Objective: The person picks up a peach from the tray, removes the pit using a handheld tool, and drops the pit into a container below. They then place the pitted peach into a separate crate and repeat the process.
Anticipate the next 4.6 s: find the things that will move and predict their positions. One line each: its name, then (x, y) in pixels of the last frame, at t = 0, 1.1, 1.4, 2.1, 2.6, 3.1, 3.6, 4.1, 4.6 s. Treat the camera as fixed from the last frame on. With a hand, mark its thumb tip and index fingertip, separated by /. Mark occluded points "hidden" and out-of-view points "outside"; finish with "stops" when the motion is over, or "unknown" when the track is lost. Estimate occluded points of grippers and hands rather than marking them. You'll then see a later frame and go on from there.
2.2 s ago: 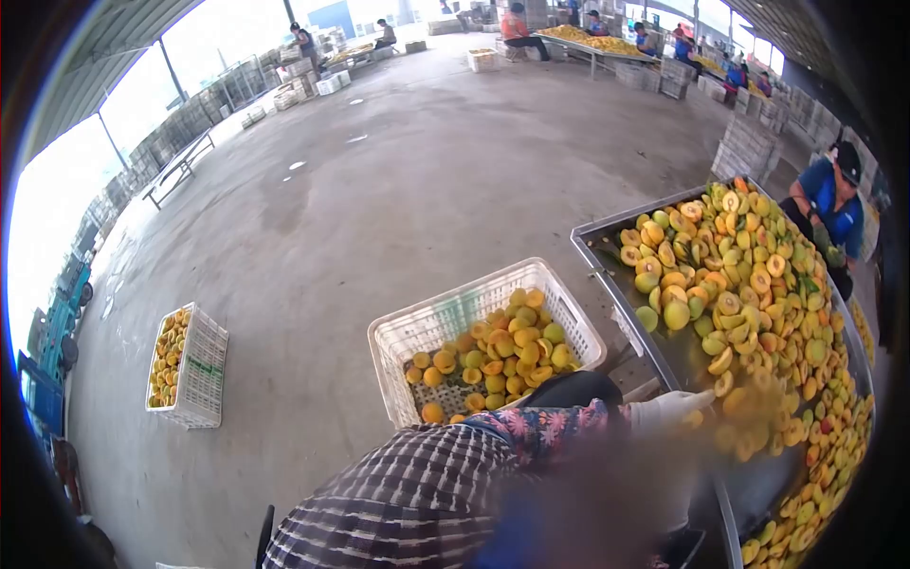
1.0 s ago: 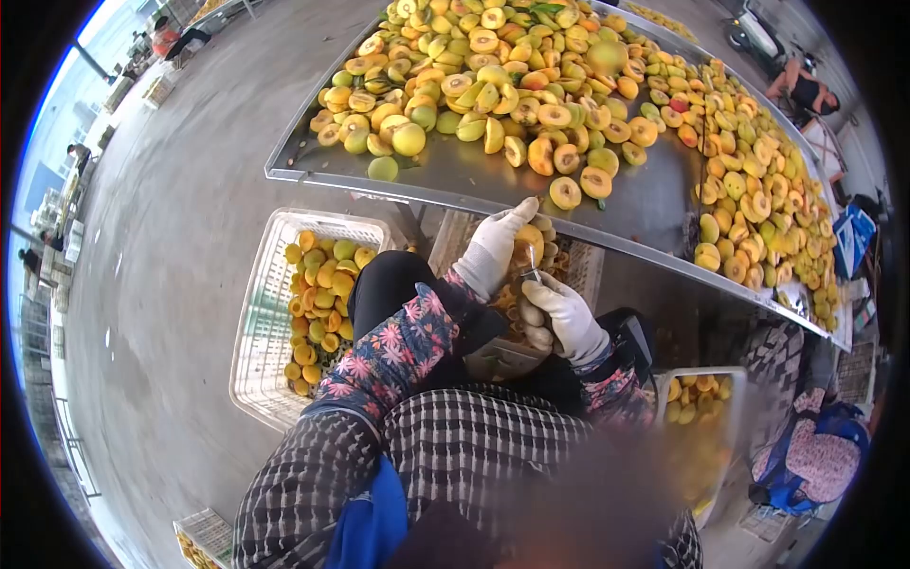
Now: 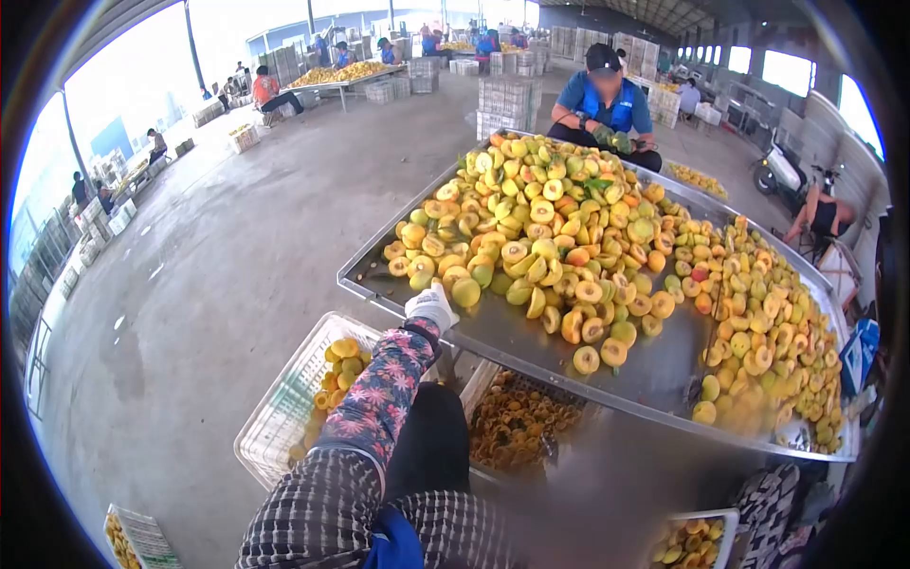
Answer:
left hand: (458, 315)/(436, 289) (501, 338)/(529, 361) (523, 360)/(530, 342) (476, 341)/(514, 360) (514, 350)/(530, 372) (534, 376)/(536, 376) (538, 376)/(540, 385) (536, 371)/(538, 391) (547, 382)/(546, 400)
right hand: (547, 461)/(561, 440) (511, 414)/(524, 404) (528, 411)/(540, 384) (515, 416)/(527, 400) (523, 431)/(526, 412) (528, 424)/(537, 402) (527, 432)/(542, 407) (519, 434)/(532, 410) (528, 442)/(535, 418)

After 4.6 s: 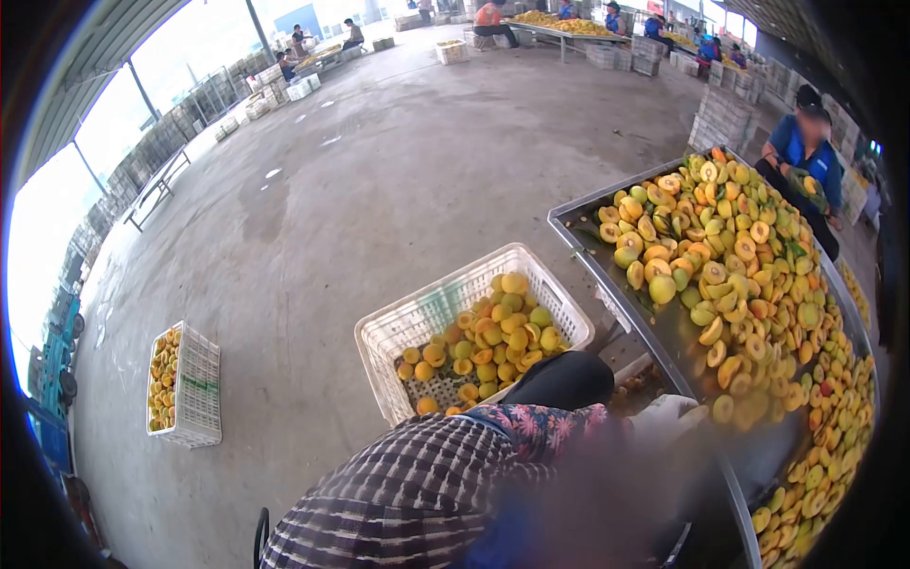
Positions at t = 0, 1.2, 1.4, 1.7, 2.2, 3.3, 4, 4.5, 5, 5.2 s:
left hand: (702, 410)/(690, 426) (695, 392)/(689, 425) (696, 396)/(688, 426) (696, 398)/(685, 428) (698, 403)/(686, 433) (686, 381)/(688, 410) (681, 419)/(679, 428) (690, 409)/(672, 434) (687, 406)/(684, 429) (690, 407)/(672, 436)
right hand: (650, 456)/(665, 438) (643, 462)/(665, 448) (644, 460)/(663, 446) (641, 459)/(656, 450) (643, 466)/(658, 456) (659, 452)/(673, 447) (635, 459)/(648, 448) (636, 459)/(655, 445) stops

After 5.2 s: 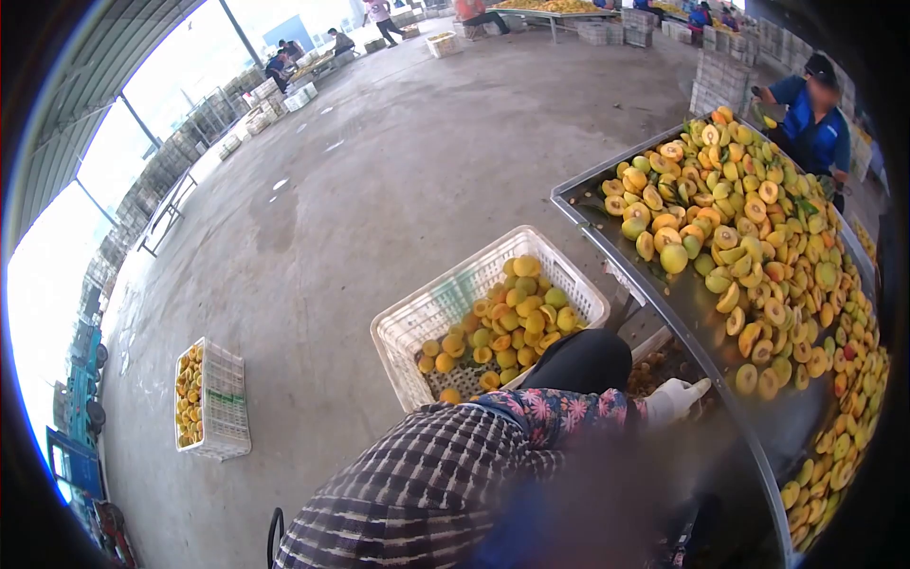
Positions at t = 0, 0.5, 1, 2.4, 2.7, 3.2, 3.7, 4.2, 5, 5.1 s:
right hand: (663, 442)/(683, 421) (662, 450)/(683, 423) (654, 449)/(665, 425) (664, 452)/(682, 439) (660, 456)/(675, 449) (674, 456)/(687, 445) (667, 454)/(677, 450) (666, 453)/(674, 448) (668, 446)/(663, 453) (666, 444)/(662, 448)

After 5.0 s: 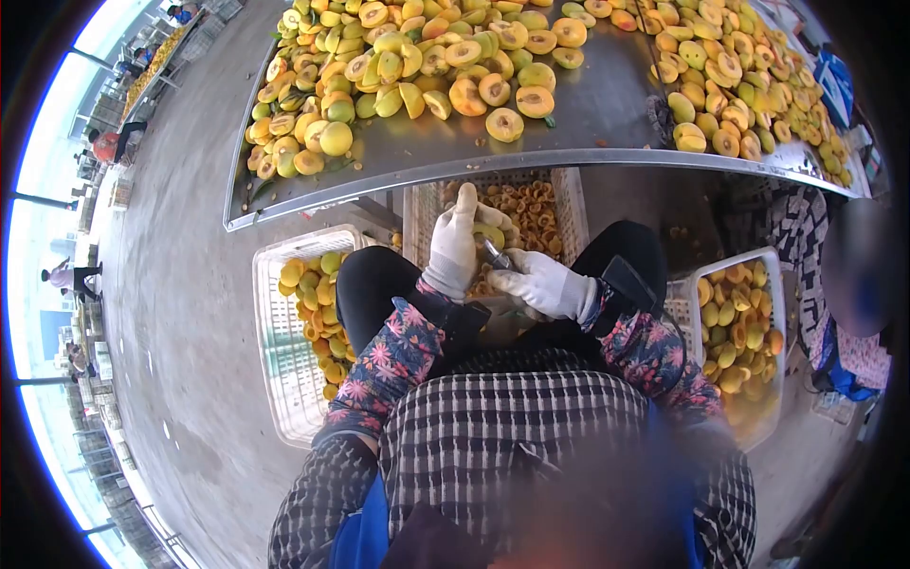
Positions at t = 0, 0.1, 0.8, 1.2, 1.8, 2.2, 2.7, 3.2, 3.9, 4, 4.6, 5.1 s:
metal pitting tool: (495, 256) (493, 256) (529, 238) (524, 239) (519, 207) (478, 198) (484, 221) (480, 225) (478, 232) (479, 230) (500, 236) (526, 207)
greenish peach half: (488, 238) (487, 239) (352, 226) hidden hidden hidden hidden hidden hidden hidden hidden hidden
yellow peach half: (505, 124) (505, 124) (505, 124) (505, 124) (436, 130) (454, 176) (456, 197) (453, 206) (468, 213) (469, 214) (492, 217) (459, 197)
left hand: (461, 189)/(494, 219) (460, 186)/(491, 219) (356, 211)/(357, 197) (441, 135)/(431, 123) (437, 111)/(437, 94) (398, 147)/(444, 143) (409, 167)/(457, 168) (405, 168)/(456, 181) (432, 158)/(464, 190) (433, 159)/(463, 191) (471, 155)/(491, 193) (423, 155)/(452, 165)
right hand: (488, 275)/(496, 280) (486, 274)/(492, 276) (535, 253)/(538, 227) (531, 253)/(533, 226) (524, 235)/(521, 207) (472, 218)/(488, 194) (477, 242)/(483, 220) (484, 242)/(491, 229) (476, 244)/(474, 253) (481, 246)/(472, 255) (498, 249)/(491, 257) (525, 230)/(519, 223)

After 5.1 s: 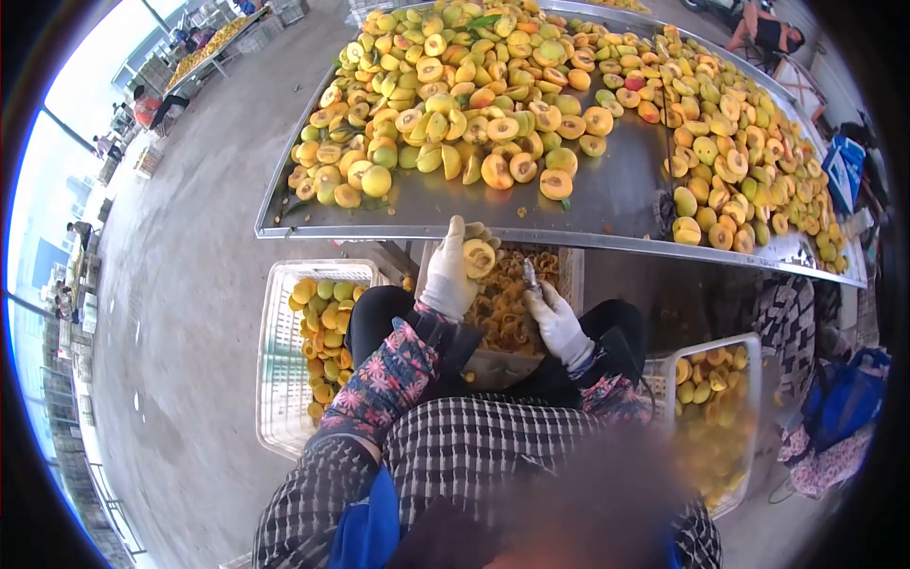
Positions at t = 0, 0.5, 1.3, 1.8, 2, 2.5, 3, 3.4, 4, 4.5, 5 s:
metal pitting tool: (532, 277) (541, 291) (523, 299) (511, 285) (505, 277) (488, 258) hidden hidden hidden hidden (514, 296)
orange peach half: (556, 184) (556, 184) (525, 185) (501, 187) (432, 224) (462, 236) (459, 241) hidden hidden hidden (497, 239)
left hand: (455, 218)/(477, 231) (442, 219)/(466, 230) (574, 180)/(570, 171) (503, 177)/(511, 158) (433, 202)/(452, 196) (433, 197)/(478, 211) (438, 220)/(471, 223) (448, 210)/(468, 251) (427, 250)/(460, 279) (501, 219)/(518, 240) (479, 196)/(498, 208)
right hand: (528, 297)/(524, 290) (539, 300)/(549, 286) (521, 310)/(532, 304) (517, 314)/(521, 309) (517, 282)/(514, 259) (487, 277)/(494, 252) (489, 300)/(480, 274) (483, 292)/(484, 254) (459, 337)/(446, 355) (504, 321)/(481, 312) (520, 307)/(516, 317)

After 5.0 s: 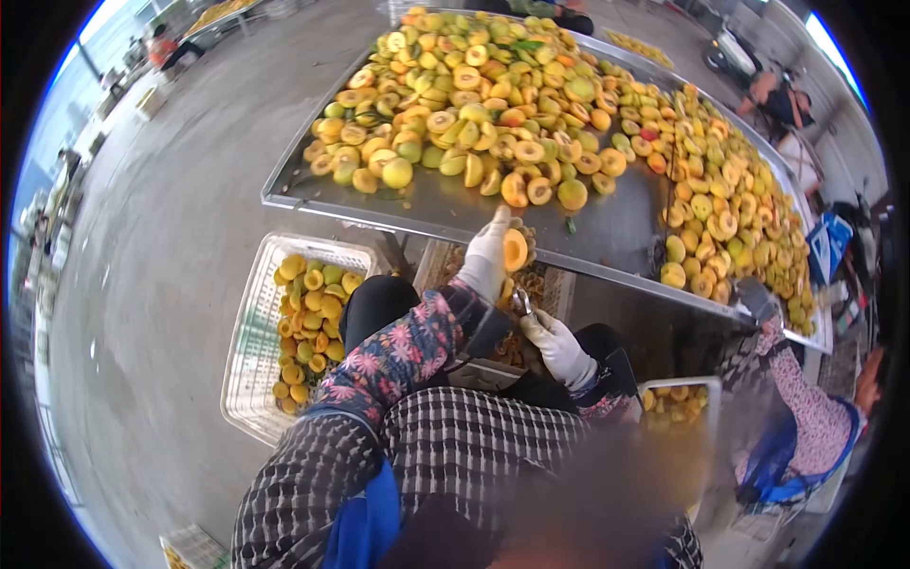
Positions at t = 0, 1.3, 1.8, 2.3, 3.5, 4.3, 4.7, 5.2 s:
metal pitting tool: (522, 304) (605, 216) (606, 218) (562, 224) (502, 280) (529, 310) (514, 307) (556, 245)
yellow peach half: hidden hidden hidden (516, 191) (512, 257) hidden hidden hidden
left hand: (504, 209)/(518, 223) (506, 172)/(502, 158) (546, 185)/(538, 163) (517, 177)/(526, 165) (517, 208)/(528, 249) (443, 244)/(439, 236) (455, 211)/(445, 185) (505, 272)/(519, 233)
right hand: (526, 316)/(520, 324) (594, 226)/(595, 219) (594, 227)/(597, 219) (555, 246)/(563, 221) (507, 297)/(506, 289) (529, 327)/(537, 325) (514, 323)/(522, 319) (543, 266)/(537, 258)

